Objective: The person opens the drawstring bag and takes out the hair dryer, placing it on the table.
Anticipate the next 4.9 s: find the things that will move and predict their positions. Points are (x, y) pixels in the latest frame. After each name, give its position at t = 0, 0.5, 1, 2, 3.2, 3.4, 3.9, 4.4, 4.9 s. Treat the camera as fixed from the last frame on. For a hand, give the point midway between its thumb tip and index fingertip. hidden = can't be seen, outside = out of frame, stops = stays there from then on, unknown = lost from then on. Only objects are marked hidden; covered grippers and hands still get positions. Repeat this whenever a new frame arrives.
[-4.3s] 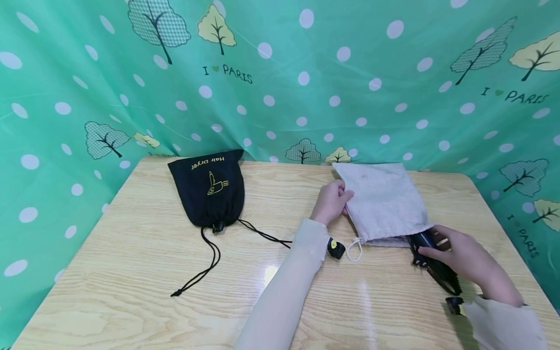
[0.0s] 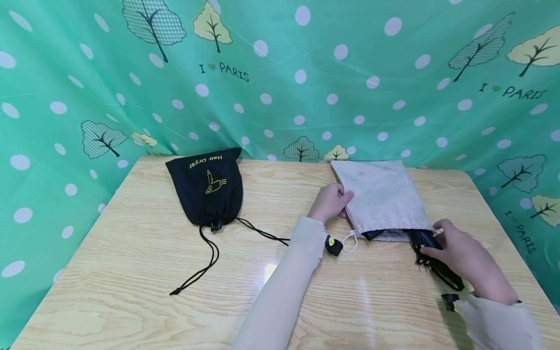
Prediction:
black hair dryer: (419, 235) (422, 239) (420, 238) (427, 243) stops
left hand: (347, 197) (346, 197) (347, 196) (347, 196) (349, 196) (349, 195) (351, 193) (357, 189) (365, 197)
right hand: (430, 241) (434, 249) (432, 248) (437, 255) (435, 250) (435, 251) (434, 253) (432, 253) (435, 249)

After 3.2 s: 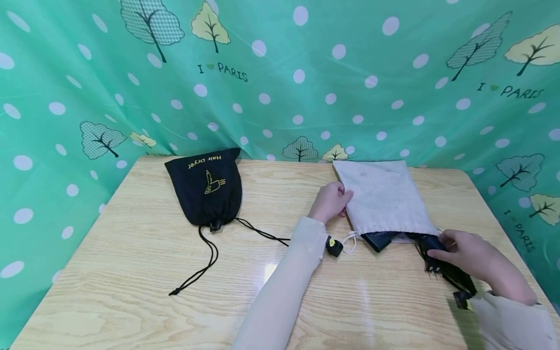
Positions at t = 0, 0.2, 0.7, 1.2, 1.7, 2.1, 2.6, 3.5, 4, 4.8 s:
left hand: (348, 196) (348, 195) (349, 193) (356, 189) (364, 196) (395, 208) (425, 243) (449, 271) (449, 272) (450, 276)
right hand: (434, 250) (434, 250) (433, 252) (431, 252) (433, 248) (440, 235) (424, 203) (413, 195) (411, 198) (413, 194)

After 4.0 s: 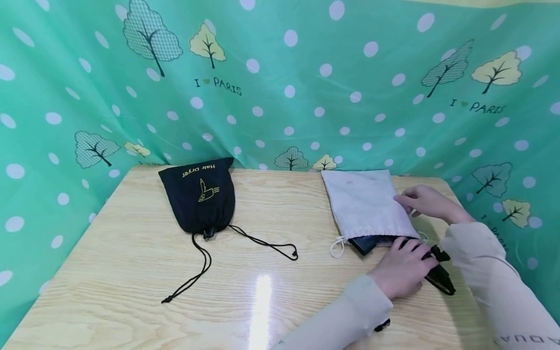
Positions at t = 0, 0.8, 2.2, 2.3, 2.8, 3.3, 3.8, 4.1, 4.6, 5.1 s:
black hair dryer: (409, 241) (403, 238) (401, 240) (401, 241) (404, 245) (403, 249) (405, 248) (405, 251) stops
left hand: (432, 273) (432, 276) (439, 288) (440, 290) (439, 303) (439, 312) (434, 302) (429, 309) (429, 315) (430, 315)
right hand: (395, 204) (397, 200) (395, 196) (395, 195) (396, 196) (397, 196) (403, 210) (407, 214) (401, 210) (403, 215)

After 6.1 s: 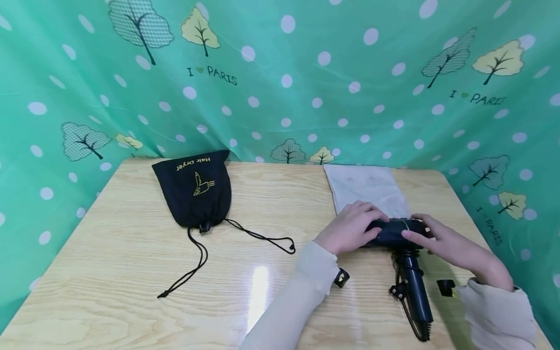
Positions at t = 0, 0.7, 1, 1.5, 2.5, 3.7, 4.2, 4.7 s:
black hair dryer: (405, 247) (405, 247) (404, 246) (409, 254) (408, 258) (410, 260) (415, 261) (415, 261)
left hand: (385, 226) (366, 218) (365, 218) (360, 219) (354, 232) (357, 237) (351, 228) (326, 222)
right hand: (408, 223) (401, 237) (399, 237) (402, 245) (402, 246) (405, 243) (388, 233) (366, 232)

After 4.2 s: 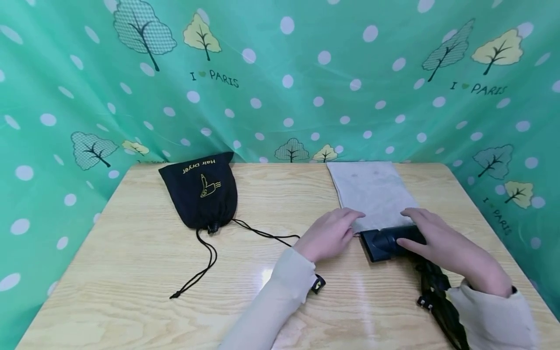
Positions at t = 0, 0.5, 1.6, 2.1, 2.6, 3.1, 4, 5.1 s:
left hand: (358, 223) (332, 218) (279, 217) (264, 214) (246, 217) (221, 213) (203, 215) (198, 225)
right hand: (396, 227) (374, 226) (318, 226) (293, 230) (272, 226) (258, 215) (221, 211) (220, 217)

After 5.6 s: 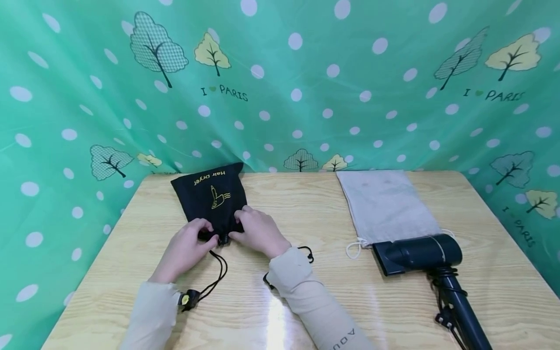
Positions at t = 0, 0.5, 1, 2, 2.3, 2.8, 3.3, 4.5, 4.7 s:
right hand: (229, 231) (229, 230) (230, 232) (238, 231) (239, 231) (235, 227) (239, 226) (242, 223) (244, 223)

